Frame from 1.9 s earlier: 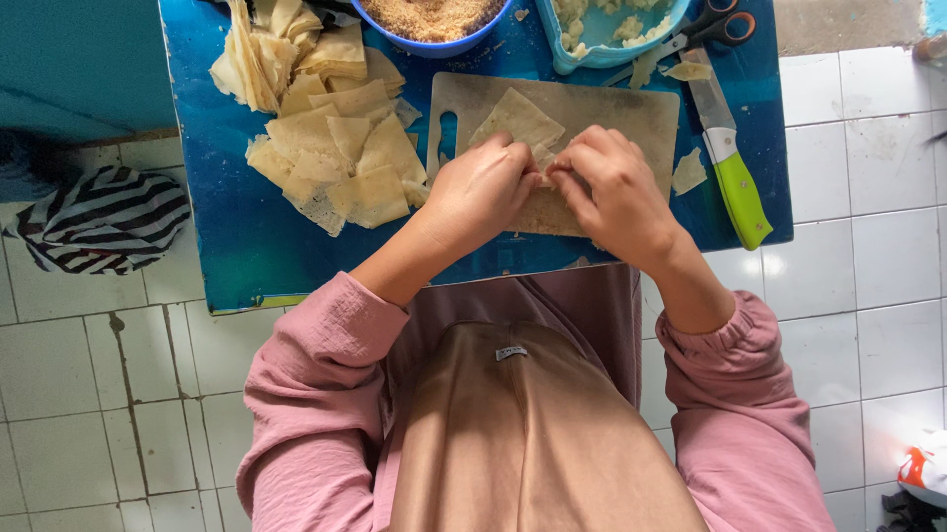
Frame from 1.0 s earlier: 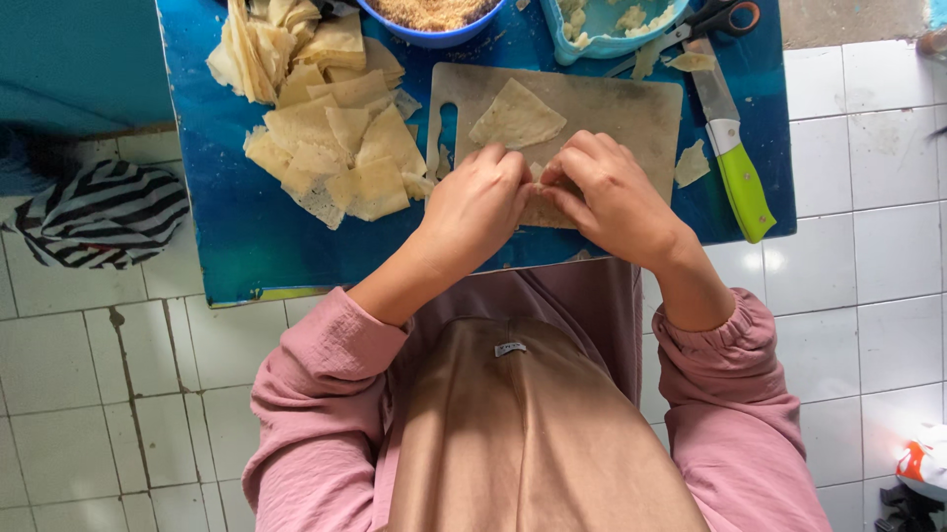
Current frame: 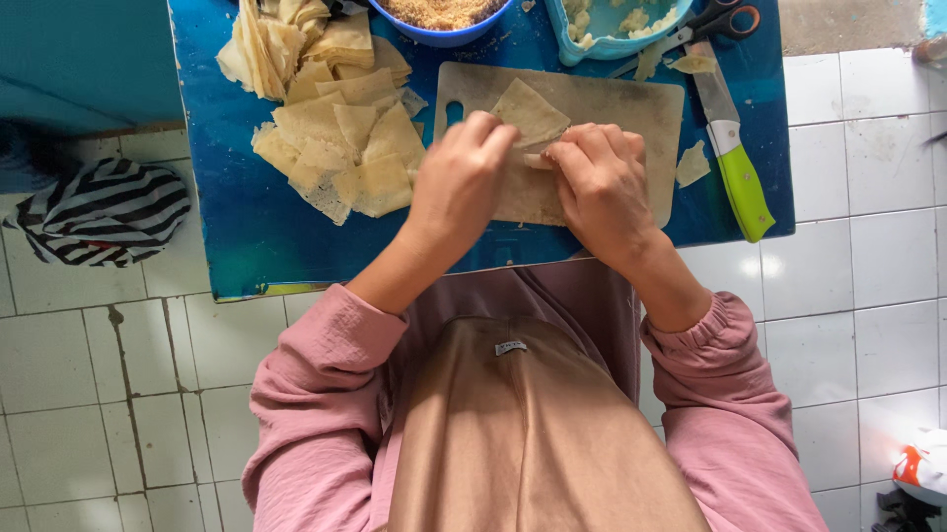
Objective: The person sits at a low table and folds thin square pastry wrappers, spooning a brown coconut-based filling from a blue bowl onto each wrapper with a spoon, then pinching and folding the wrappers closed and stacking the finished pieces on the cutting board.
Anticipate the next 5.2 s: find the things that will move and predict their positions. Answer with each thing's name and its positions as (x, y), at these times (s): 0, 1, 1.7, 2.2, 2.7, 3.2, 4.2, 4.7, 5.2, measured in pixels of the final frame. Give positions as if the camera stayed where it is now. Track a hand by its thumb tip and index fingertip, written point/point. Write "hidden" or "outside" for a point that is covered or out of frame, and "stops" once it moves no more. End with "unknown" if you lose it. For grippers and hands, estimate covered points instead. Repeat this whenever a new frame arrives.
white plastic spoon: hidden outside outside outside (580, 139) (566, 99) outside stops
left hand: (496, 159)/(512, 135) (498, 112)/(486, 108) (523, 120)/(516, 88) (500, 136)/(493, 96) (499, 139)/(487, 97) (515, 129)/(505, 93) (525, 136)/(516, 121) (516, 149)/(521, 134) (520, 131)/(511, 121)
right hand: (552, 164)/(549, 152) outside outside outside (627, 151)/(610, 136) (608, 142)/(594, 125) (557, 116)/(553, 108) (554, 148)/(546, 131) (539, 129)/(543, 118)

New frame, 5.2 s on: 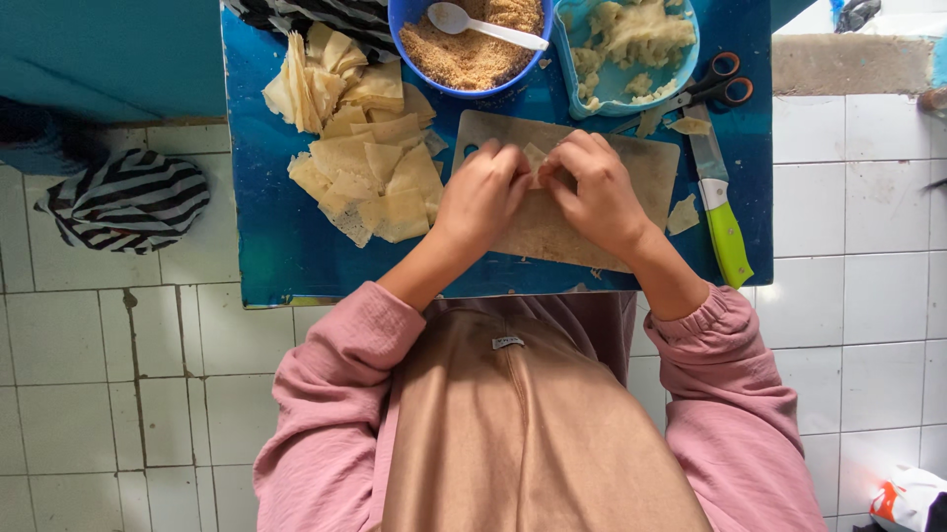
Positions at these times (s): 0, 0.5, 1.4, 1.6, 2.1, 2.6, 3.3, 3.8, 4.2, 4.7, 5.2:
pastry wrapper for a small roll: (534, 166) (529, 163) (532, 162) (530, 158) (523, 169) (534, 164) (520, 143) hidden hidden hidden hidden
small stack of pastry wrappers: hidden hidden hidden hidden hidden hidden hidden hidden hidden (380, 52) (417, 178)
left hand: (527, 178)/(521, 170) (524, 187)/(515, 184) (527, 176)/(519, 167) (524, 169)/(515, 159) (516, 182)/(518, 159) (509, 185)/(516, 153) (472, 148)/(474, 113) (329, 180)/(316, 158) (377, 174)/(373, 138) (376, 166)/(374, 145) (348, 158)/(427, 117)
right hand: (545, 179)/(549, 170) (543, 178)/(545, 169) (547, 170)/(549, 162) (547, 174)/(548, 164) (542, 182)/(545, 169) (545, 172)/(542, 158) (536, 146)/(540, 137) outside (425, 93)/(414, 76) (384, 14)/(390, 16) (461, 206)/(425, 188)

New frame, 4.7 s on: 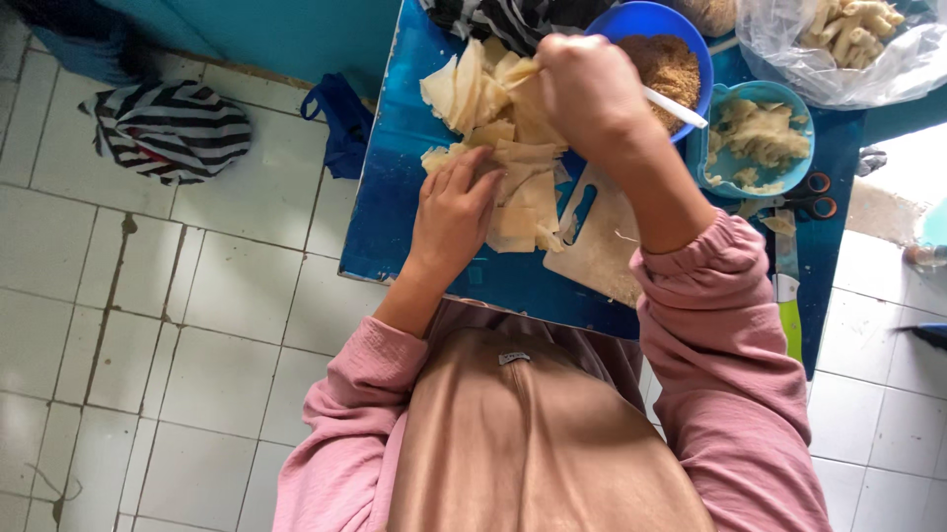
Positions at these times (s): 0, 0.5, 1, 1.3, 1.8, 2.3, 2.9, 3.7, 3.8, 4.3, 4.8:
small stack of pastry wrappers: (530, 96) (547, 218) (597, 221) (598, 228) (607, 235) (550, 226) (583, 230) (572, 210) (580, 218) (578, 225) (566, 229)
thin triangular pastry wrapper: hidden hidden hidden hidden hidden (649, 228) (620, 244) (641, 205) stops
left hand: (492, 191)/(498, 172) (488, 181)/(564, 167) (577, 215)/(606, 178) (595, 225)/(611, 186) (604, 243)/(620, 202) (547, 205)/(565, 205) (605, 246)/(604, 224) (550, 181)/(585, 175) (558, 190)/(593, 181) (566, 210)/(585, 183) (559, 214)/(577, 185)
right hand: (549, 68)/(551, 70) (580, 254)/(563, 231) (587, 246)/(607, 229) (608, 245)/(612, 235) (620, 237)/(617, 234) (676, 249)/(678, 249) (631, 242)/(632, 224) (617, 219)/(633, 210) (602, 225)/(619, 216) (614, 224)/(622, 216) (596, 240)/(605, 231)

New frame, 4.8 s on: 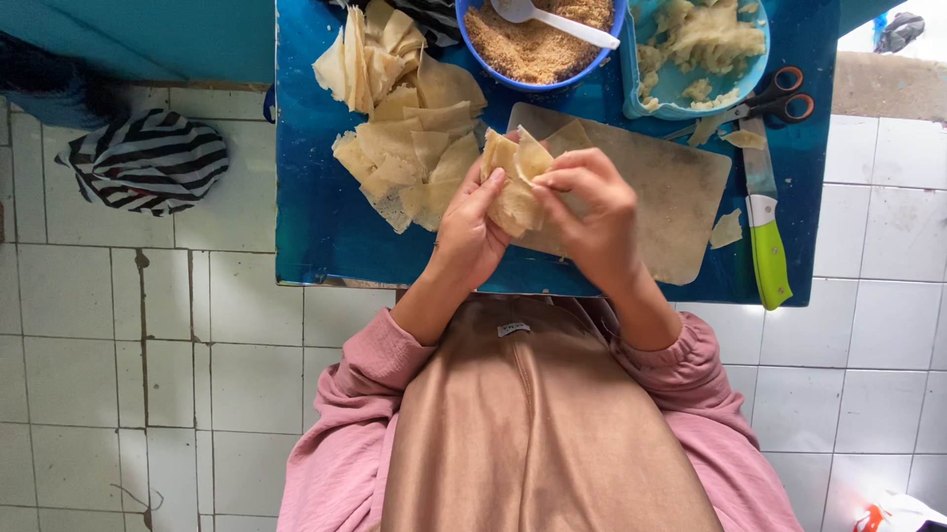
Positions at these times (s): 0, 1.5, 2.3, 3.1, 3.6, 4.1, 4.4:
small stack of pastry wrappers: (509, 183) (547, 194) (498, 221) (517, 162) (510, 188) (521, 191) (517, 199)
lacy pastry wrapper: (533, 163) (683, 166) stops
thin triangular pastry wrapper: hidden hidden (569, 200) (554, 174) (560, 157) stops
left hand: (496, 169)/(514, 132) (536, 189)/(554, 150) (518, 209)/(520, 180) (535, 158)/(518, 158) (534, 196)/(532, 180) (539, 193)/(525, 183) (534, 201)/(519, 190)
right hand: (538, 189)/(545, 178) (583, 195)/(598, 189) (588, 193)/(589, 180) (575, 162)/(581, 151) (564, 193)/(576, 149) (572, 180)/(581, 147) (567, 184)/(571, 158)

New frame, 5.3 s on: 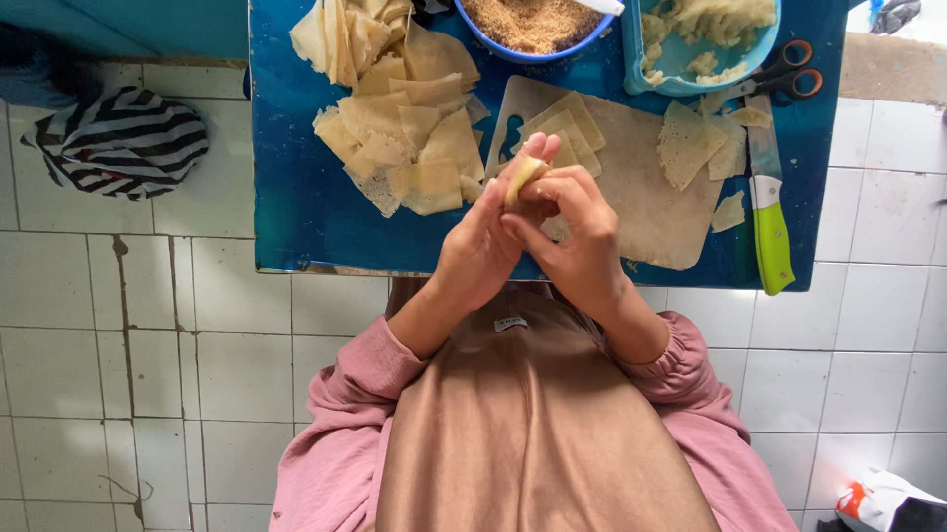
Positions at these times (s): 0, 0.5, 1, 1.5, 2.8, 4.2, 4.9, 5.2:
small stack of pastry wrappers: (524, 183) (497, 246) (496, 272) (507, 179) (486, 234) hidden hidden hidden
thin triangular pastry wrapper: hidden (603, 245) (541, 283) (544, 187) (547, 170) stops
thin triangular pastry wrapper: hidden hidden hidden hidden (528, 249) (545, 188) stops
thin triangular pastry wrapper: hidden hidden hidden hidden hidden (546, 226) (541, 207) (541, 207)
thin triangular pastry wrapper: hidden (429, 188) (429, 188) (429, 188) (429, 188) (429, 188) (436, 186) (471, 241)
left hand: (493, 180)/(537, 139) (487, 235)/(511, 208) (518, 274)/(516, 258) (522, 188)/(514, 164) (507, 243)/(509, 216) (523, 240)/(515, 232) (425, 171)/(414, 161) (457, 210)/(444, 201)
right hand: (520, 214)/(536, 194) (631, 239)/(625, 231) (568, 283)/(558, 260) (561, 174)/(564, 163) (561, 261)/(556, 239) (571, 229)/(575, 222) (567, 212)/(571, 202) (513, 255)/(523, 215)

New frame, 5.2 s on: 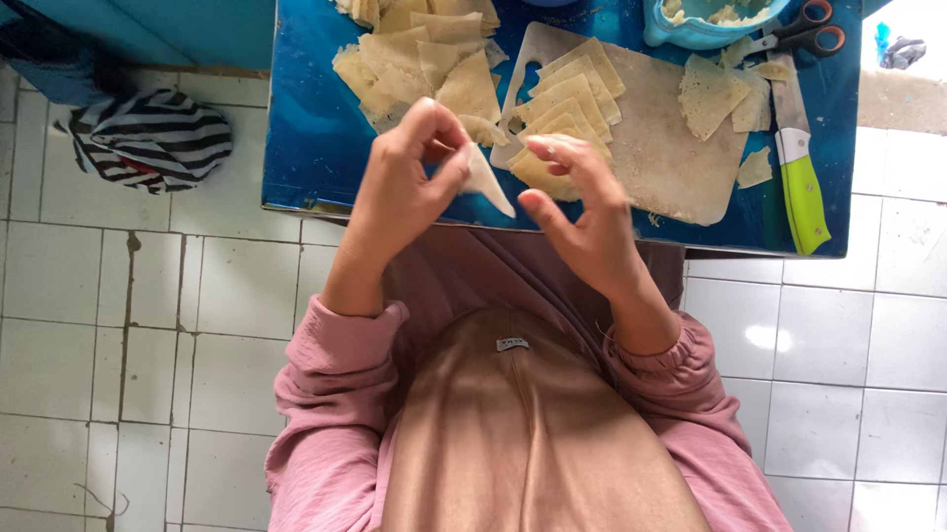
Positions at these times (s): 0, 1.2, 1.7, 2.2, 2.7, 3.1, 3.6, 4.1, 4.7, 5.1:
thin triangular pastry wrapper: (482, 177) (557, 170) stops
left hand: (469, 149)/(456, 138) (507, 139)/(506, 121) (437, 78)/(433, 64) (445, 75)/(441, 56) (530, 154)/(529, 145) (543, 165)/(534, 158) (543, 167)/(533, 161) (554, 142)/(548, 127) stops
right hand: (526, 198)/(538, 151) (719, 83)/(710, 43) (745, 25)/outside outside (615, 173)/(569, 157) (603, 167)/(595, 157) (608, 178)/(564, 148) (610, 173)/(567, 123) (609, 159)/(574, 109) (617, 129)/(595, 94)

